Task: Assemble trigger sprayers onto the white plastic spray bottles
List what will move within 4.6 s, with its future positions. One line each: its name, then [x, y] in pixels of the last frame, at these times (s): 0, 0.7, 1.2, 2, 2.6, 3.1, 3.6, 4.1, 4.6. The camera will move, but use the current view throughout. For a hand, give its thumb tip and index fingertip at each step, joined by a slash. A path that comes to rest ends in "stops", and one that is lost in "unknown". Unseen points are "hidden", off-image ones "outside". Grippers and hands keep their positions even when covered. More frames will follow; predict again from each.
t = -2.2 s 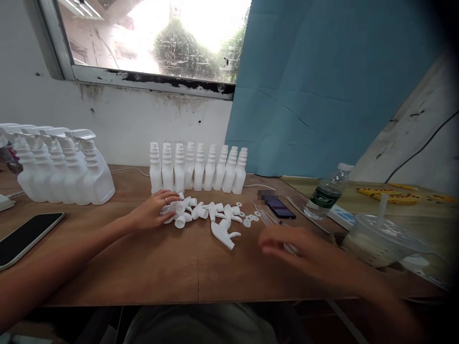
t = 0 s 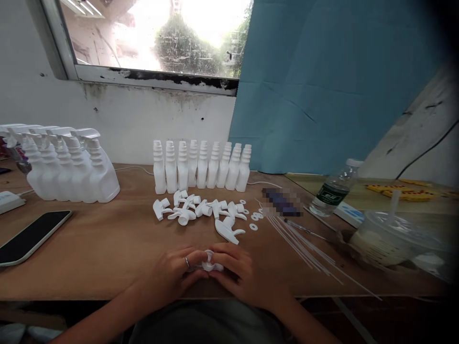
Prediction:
white trigger sprayer head: [209, 263] [210, 263] [211, 263] [210, 264] [210, 264] [209, 266] [207, 259] [203, 251] hidden
thin white dip tube: hidden hidden hidden [279, 190] [247, 192] [236, 195] [212, 205] [196, 206] hidden
left hand: [205, 273]/[210, 263] [204, 273]/[211, 264] [203, 272]/[206, 262] [203, 272]/[208, 249] [204, 274]/[207, 254] [205, 273]/[208, 259] unknown
right hand: [216, 271]/[209, 261] [215, 272]/[206, 263] [236, 250]/[228, 237] [294, 213]/[292, 216] [220, 226]/[233, 242] [214, 228]/[227, 244] [205, 243]/[221, 250] [222, 248]/[206, 233] unknown

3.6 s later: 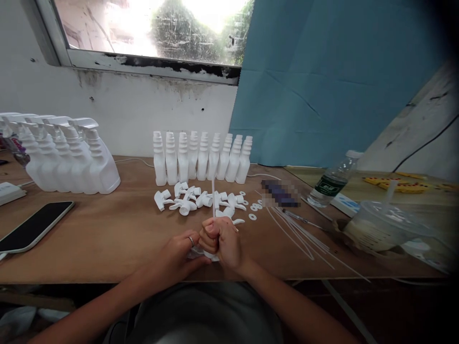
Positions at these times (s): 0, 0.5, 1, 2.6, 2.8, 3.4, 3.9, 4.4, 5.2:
white trigger sprayer head: [209, 246] [207, 239] hidden hidden [289, 260] [233, 227] [215, 218] [216, 220] [222, 219]
white plastic bottle: [159, 161] [159, 161] [159, 161] hidden [236, 297] [217, 289] [208, 285] [209, 288] [212, 289]
thin white dip tube: [214, 196] [198, 197] hidden hidden hidden hidden hidden hidden hidden
right hand: [207, 232]/[222, 238] [223, 237]/[208, 222] unknown

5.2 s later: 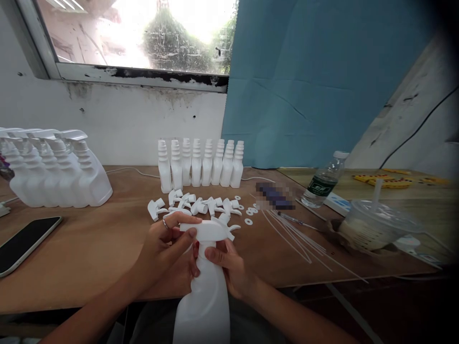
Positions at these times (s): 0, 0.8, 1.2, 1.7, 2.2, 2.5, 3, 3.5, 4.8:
white trigger sprayer head: [209, 231] [230, 225] [260, 194] [98, 129] [88, 139] stops
white plastic bottle: [204, 306] [214, 301] [213, 279] [114, 175] [107, 178] stops
white trigger sprayer head: [156, 207] [156, 207] [156, 207] [156, 207] [156, 207] [156, 207] [157, 204] [171, 220] [210, 230]
left hand: [197, 231]/[199, 226] [189, 264]/[195, 252] [195, 282]/[201, 247] [117, 182]/[101, 175] [117, 186]/[95, 179] [115, 185]/[92, 180] [163, 205]/[163, 199] [173, 217]/[168, 209] [204, 241]/[206, 235]
right hand: [205, 250]/[198, 250] [224, 249]/[218, 251] [249, 217]/[230, 195] [251, 202]/[253, 196] [257, 218]/[247, 219] [252, 222]/[245, 224] [250, 222]/[245, 225] [247, 220]/[241, 225] [232, 240]/[223, 234]

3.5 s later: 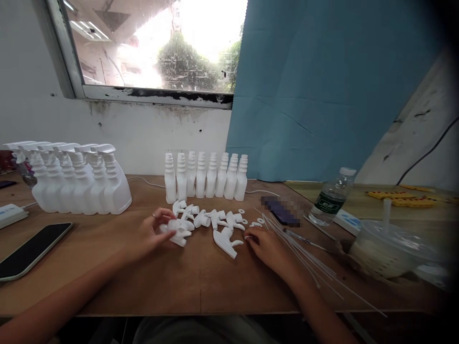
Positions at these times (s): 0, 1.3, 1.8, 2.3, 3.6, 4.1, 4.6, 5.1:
white trigger sprayer head: [174, 232] [212, 247] hidden hidden [209, 252] [210, 254] [209, 254] [204, 258]
thin white dip tube: hidden hidden hidden hidden hidden [276, 221] [228, 194] [221, 198]
left hand: [176, 230]/[172, 220] [206, 256]/[208, 250] unknown
right hand: [250, 236]/[245, 241] [234, 256]/[225, 250] unknown

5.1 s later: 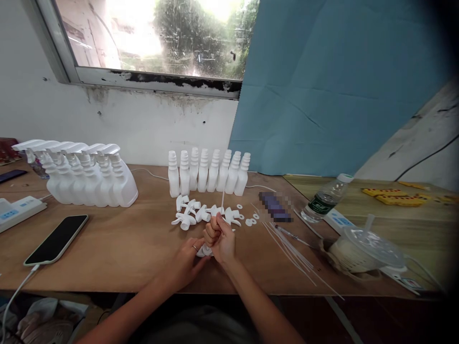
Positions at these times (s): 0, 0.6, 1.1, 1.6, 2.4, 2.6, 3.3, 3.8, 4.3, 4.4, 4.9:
white trigger sprayer head: [205, 251] [201, 250] [209, 249] [253, 228] [279, 229] [280, 230] [274, 223] [221, 224] [215, 236] [216, 234] [215, 238]
white plastic bottle: [174, 176] [174, 176] [174, 176] [174, 176] [168, 186] [164, 184] [183, 206] [217, 306] [215, 309] [214, 310] [211, 311]
thin white dip tube: [222, 204] [206, 203] [206, 215] [240, 203] [215, 205] [210, 207] [244, 219] hidden hidden hidden hidden
left hand: [207, 257]/[210, 245] [206, 255]/[207, 251] [207, 255]/[206, 247] [182, 184]/[173, 172] [167, 194]/[171, 177] [163, 191]/[166, 175] [173, 213]/[186, 198] [210, 324]/[218, 276] [212, 233]/[212, 229] [214, 229]/[212, 229] [209, 228]/[211, 230]
right hand: [220, 212]/[220, 233] [205, 216]/[208, 235] [208, 233]/[208, 225] [257, 234]/[261, 230] [285, 236]/[287, 219] [287, 237]/[288, 221] [278, 232]/[284, 218] [227, 227]/[215, 213] [217, 235]/[215, 237] [220, 234]/[213, 236] [215, 246]/[206, 248]

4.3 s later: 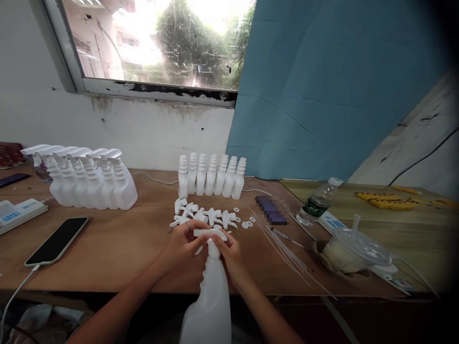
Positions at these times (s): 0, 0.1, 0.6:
right hand: [212, 234]/[211, 237] [215, 234]/[209, 236] [210, 245]/[202, 247]

